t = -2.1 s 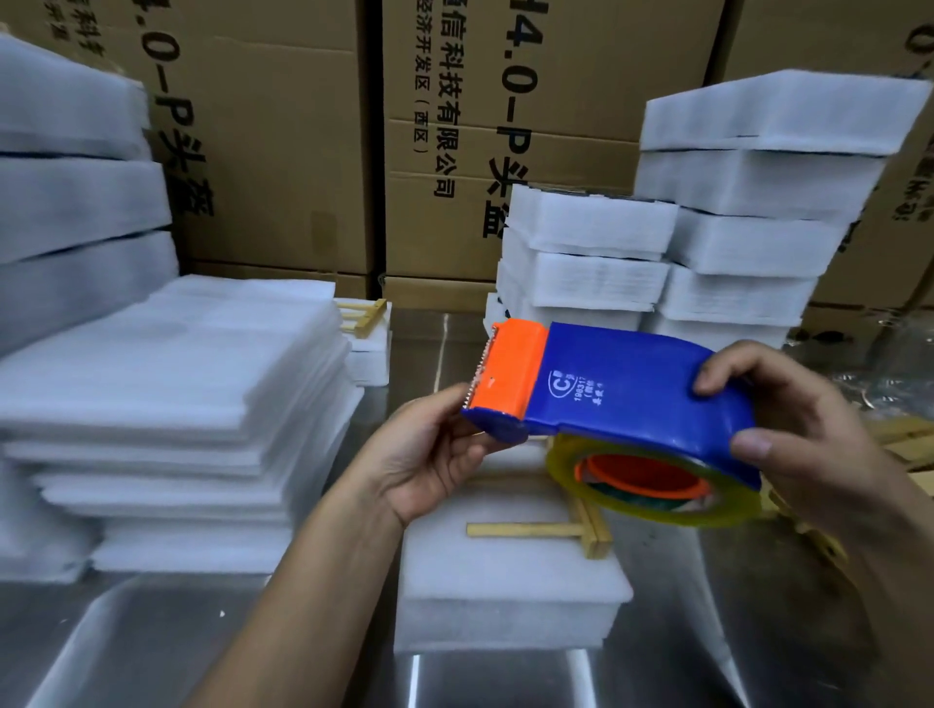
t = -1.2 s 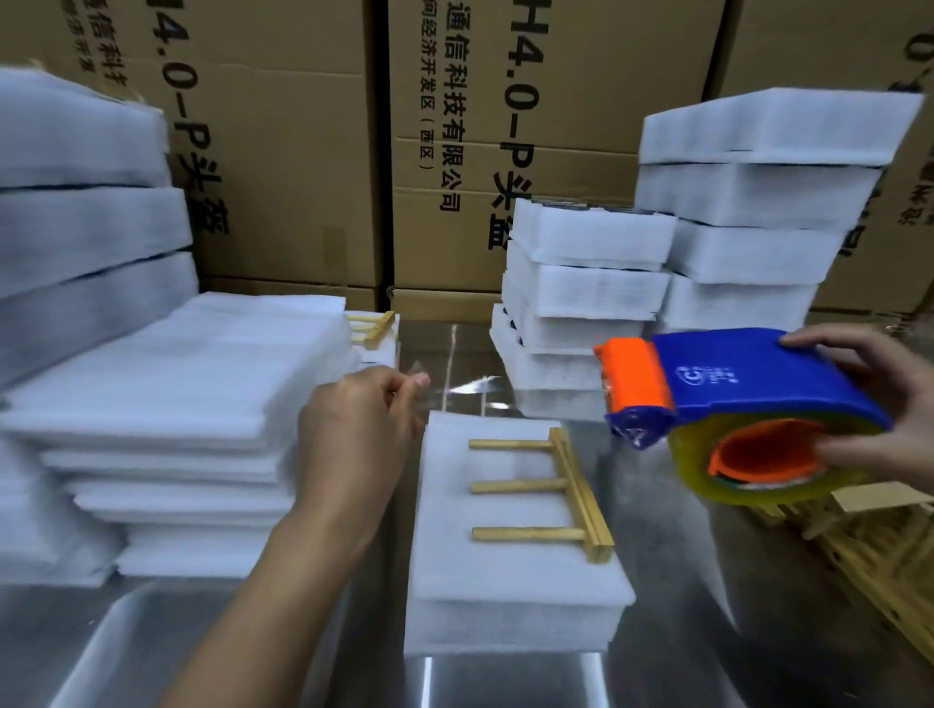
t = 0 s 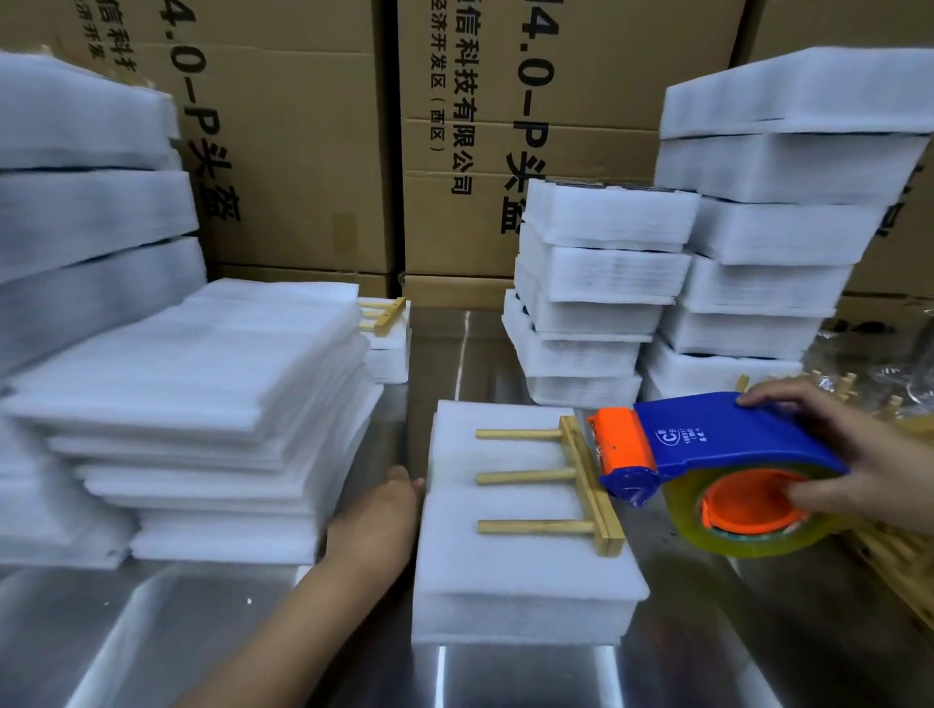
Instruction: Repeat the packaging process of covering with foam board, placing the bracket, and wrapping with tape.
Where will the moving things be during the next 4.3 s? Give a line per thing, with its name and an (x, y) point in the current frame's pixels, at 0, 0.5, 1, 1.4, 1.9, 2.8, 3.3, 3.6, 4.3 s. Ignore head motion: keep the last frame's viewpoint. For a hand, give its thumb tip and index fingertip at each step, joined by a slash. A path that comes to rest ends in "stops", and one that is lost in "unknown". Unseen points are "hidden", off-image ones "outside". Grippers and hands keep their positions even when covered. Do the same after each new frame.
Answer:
blue and orange tape dispenser: (711, 460) (711, 469) (710, 478) (718, 485) (653, 481) (662, 465) (704, 463) (756, 483) (665, 497)
white foam block with cover: (522, 526) (522, 526) (531, 532) (536, 523) (460, 525) (477, 546) stops
wooden three-peg bracket: (562, 480) (562, 480) (562, 479) (569, 481) (499, 478) (528, 490) stops
left hand: (425, 477)/(409, 501) (420, 504)/(405, 445) (461, 440)/(468, 463) (479, 443)/(488, 461) (409, 428)/(388, 418) (512, 455)/(484, 409) (510, 457)/(481, 408) (510, 457)/(480, 409) (518, 462)/(481, 412)
right hand: (797, 512)/(743, 401) (787, 519)/(743, 412) (763, 514)/(735, 430) (770, 526)/(747, 441) (702, 522)/(683, 435) (725, 508)/(681, 401) (761, 514)/(717, 394) (817, 518)/(761, 403) (709, 503)/(637, 435)

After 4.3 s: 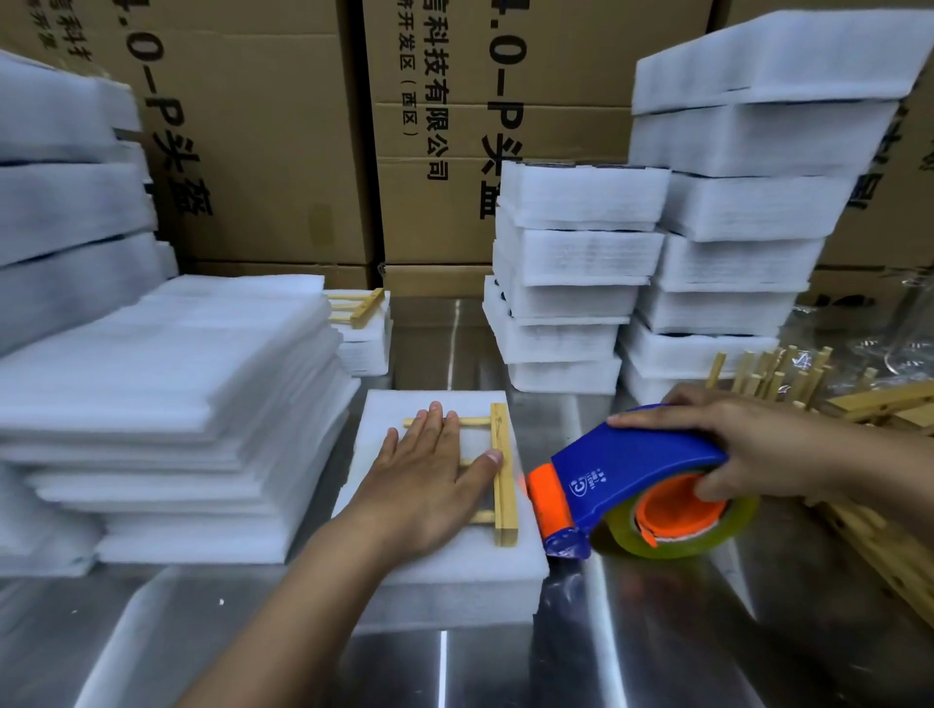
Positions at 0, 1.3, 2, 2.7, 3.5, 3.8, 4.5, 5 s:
blue and orange tape dispenser: (635, 479) (619, 481) (611, 470) (678, 496) (692, 501) stops
left hand: (491, 450)/(455, 401) (518, 415)/(477, 385) (512, 416)/(476, 383) (512, 417)/(476, 384) (511, 417)/(475, 384) (512, 416)/(474, 387) (509, 408)/(474, 383) (435, 392)/(393, 376)
right hand: (682, 482)/(606, 418) (612, 460)/(583, 420) (574, 443)/(551, 412) (659, 566)/(684, 466) (539, 407)/(544, 361) (512, 405)/(471, 419) (519, 406)/(475, 418) (535, 415)/(505, 433)

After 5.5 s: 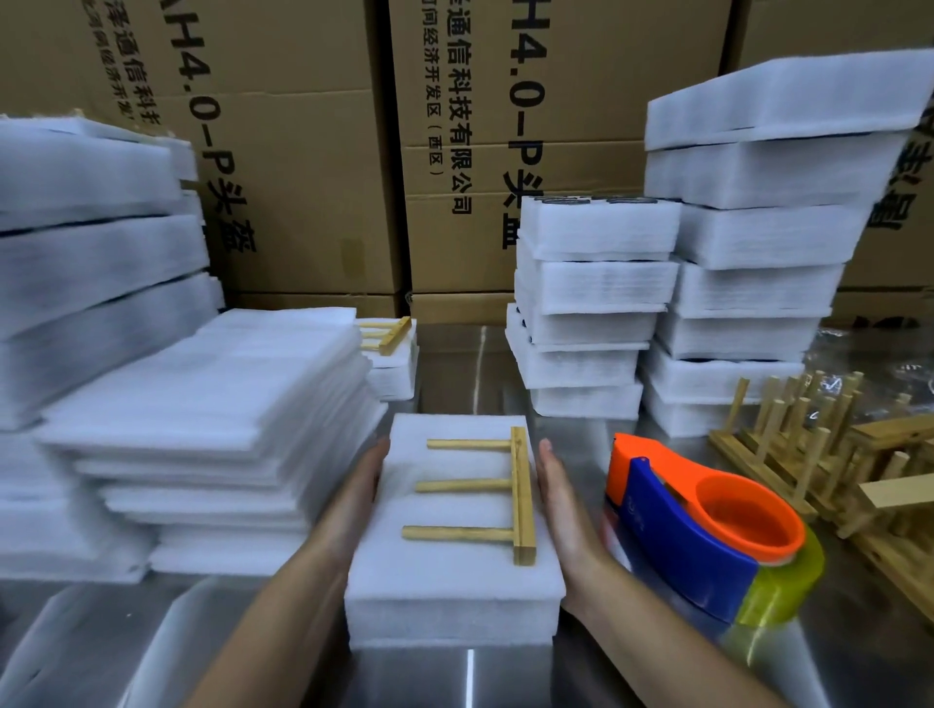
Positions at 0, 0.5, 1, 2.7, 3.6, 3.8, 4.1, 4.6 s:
white foam block with cover: (457, 533) (472, 489) (462, 433) (339, 302) stops
wooden three-peg bracket: (493, 488) (502, 454) (472, 387) (361, 284) stops
foam tray with six cups: (600, 229) (600, 229) (600, 229) (600, 229) (578, 216) (556, 168) (487, 266) (496, 491)
left hand: (401, 437)/(425, 445) (438, 439)/(467, 441) (432, 412)/(474, 412) (471, 413)/(489, 425) (464, 455)/(481, 462) (456, 454)/(476, 457) (447, 448)/(465, 443) (425, 427)/(449, 434)
right hand: (538, 440)/(488, 454) (544, 413)/(522, 410) (529, 456)/(532, 425) (435, 268)/(429, 256) (593, 237)/(584, 197) (570, 212)/(562, 166) (519, 353)/(510, 274) (511, 600)/(489, 536)

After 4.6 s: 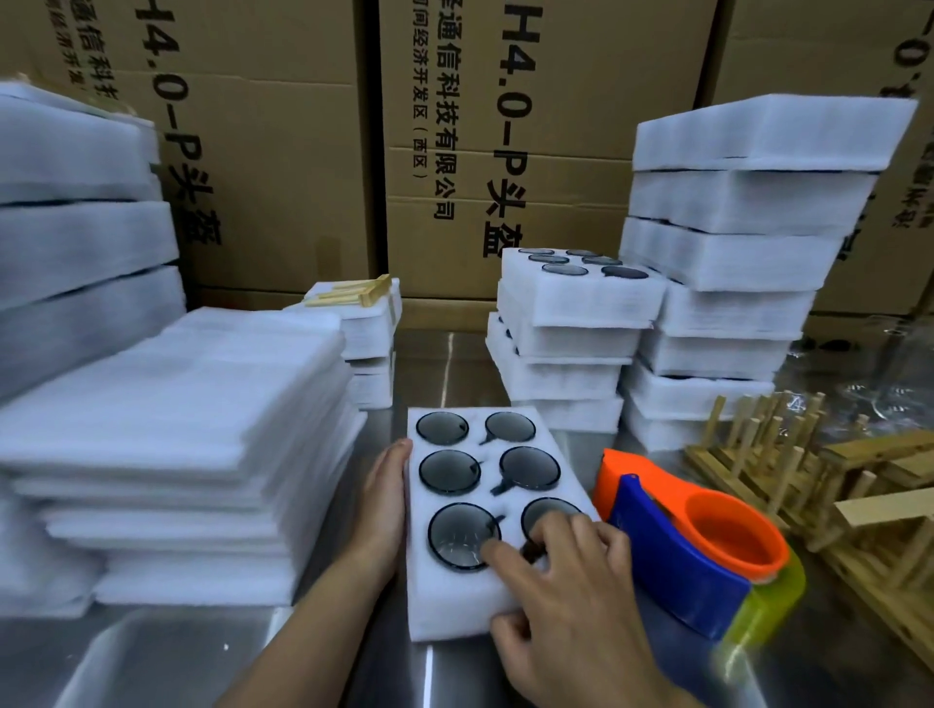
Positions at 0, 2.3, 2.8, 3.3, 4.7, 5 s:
foam tray with six cups: (493, 511) (535, 624) stops
thin white foam sheet: (175, 387) (175, 387) (171, 387) (264, 316) (507, 509) (506, 508)
right hand: (509, 627)/(485, 559) (235, 444)/(220, 418) (228, 441)/(241, 388) (380, 340)/(377, 325) (616, 557)/(595, 548) (600, 585)/(595, 564)

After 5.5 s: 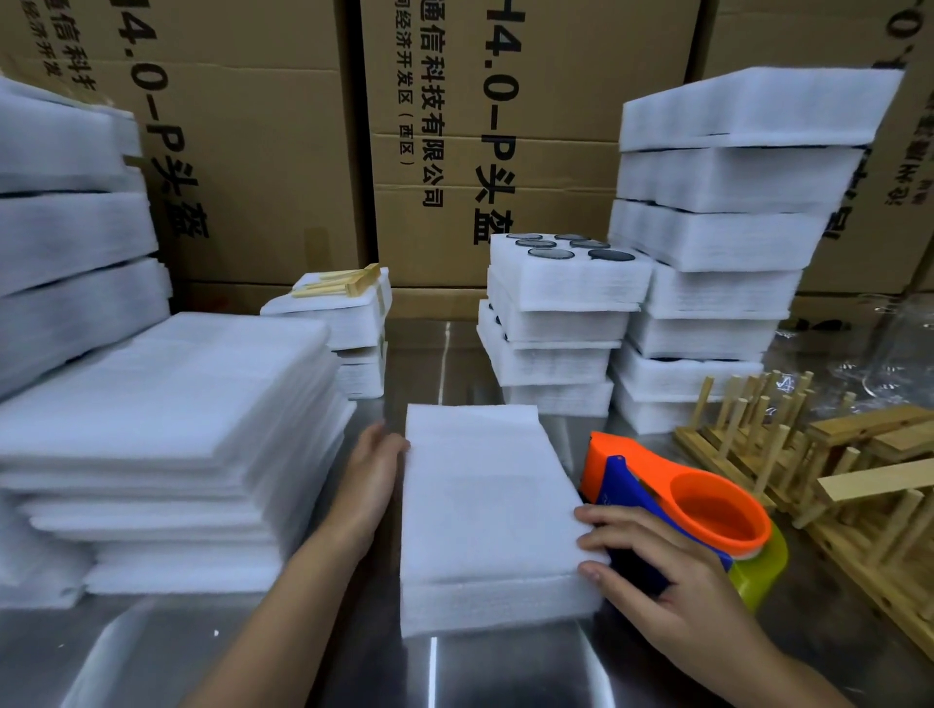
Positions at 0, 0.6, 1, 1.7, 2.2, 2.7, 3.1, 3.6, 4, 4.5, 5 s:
wooden three-peg bracket: (725, 441) (725, 441) (725, 441) (706, 416) (562, 450) (543, 452) (550, 456) (551, 457) (530, 459) (525, 461) (496, 476)
left hand: (400, 442)/(401, 421) (572, 467)/(540, 419) (572, 466)/(541, 419) (544, 454)/(535, 415) (549, 454)/(537, 415) (531, 459)/(513, 390) (538, 455)/(523, 400) (547, 450)/(513, 397) (437, 394)/(436, 377) (407, 378)/(427, 365) (464, 380)/(482, 373)
right hand: (584, 565)/(578, 547) (579, 565)/(576, 552) (788, 429)/(798, 413) (704, 380)/(724, 389) (580, 417)/(582, 420) (567, 426)/(558, 439) (599, 412)/(562, 434) (549, 464)/(525, 451) (530, 458)/(509, 435) (535, 455)/(500, 429) (516, 465)/(478, 450)

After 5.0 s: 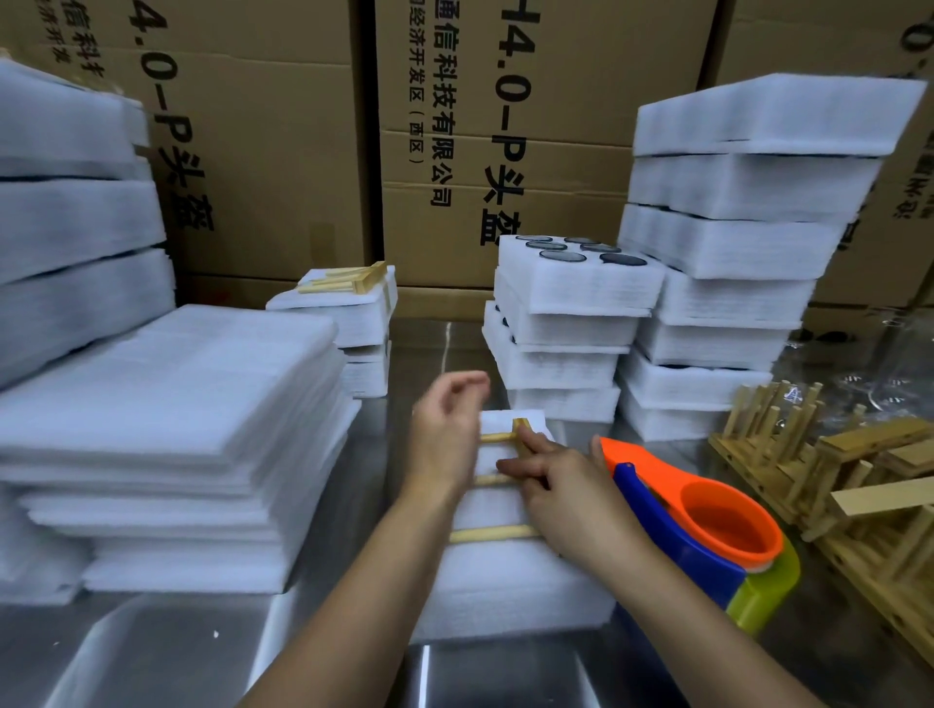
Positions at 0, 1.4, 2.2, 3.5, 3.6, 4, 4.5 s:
blue and orange tape dispenser: (698, 528) (724, 419) (661, 422) (683, 435) (672, 442) (661, 468) (658, 484)
left hand: (474, 383)/(492, 375) (542, 335)/(565, 363) (534, 367)/(523, 388) (354, 419)/(357, 419) (337, 495)/(347, 475) (369, 489)/(380, 475) (406, 506)/(392, 500)
right hand: (524, 470)/(485, 453) (779, 419)/(773, 415) (692, 542)/(710, 407) (730, 458)/(704, 370) (719, 463)/(688, 376) (708, 489)/(676, 404) (696, 505)/(668, 420)

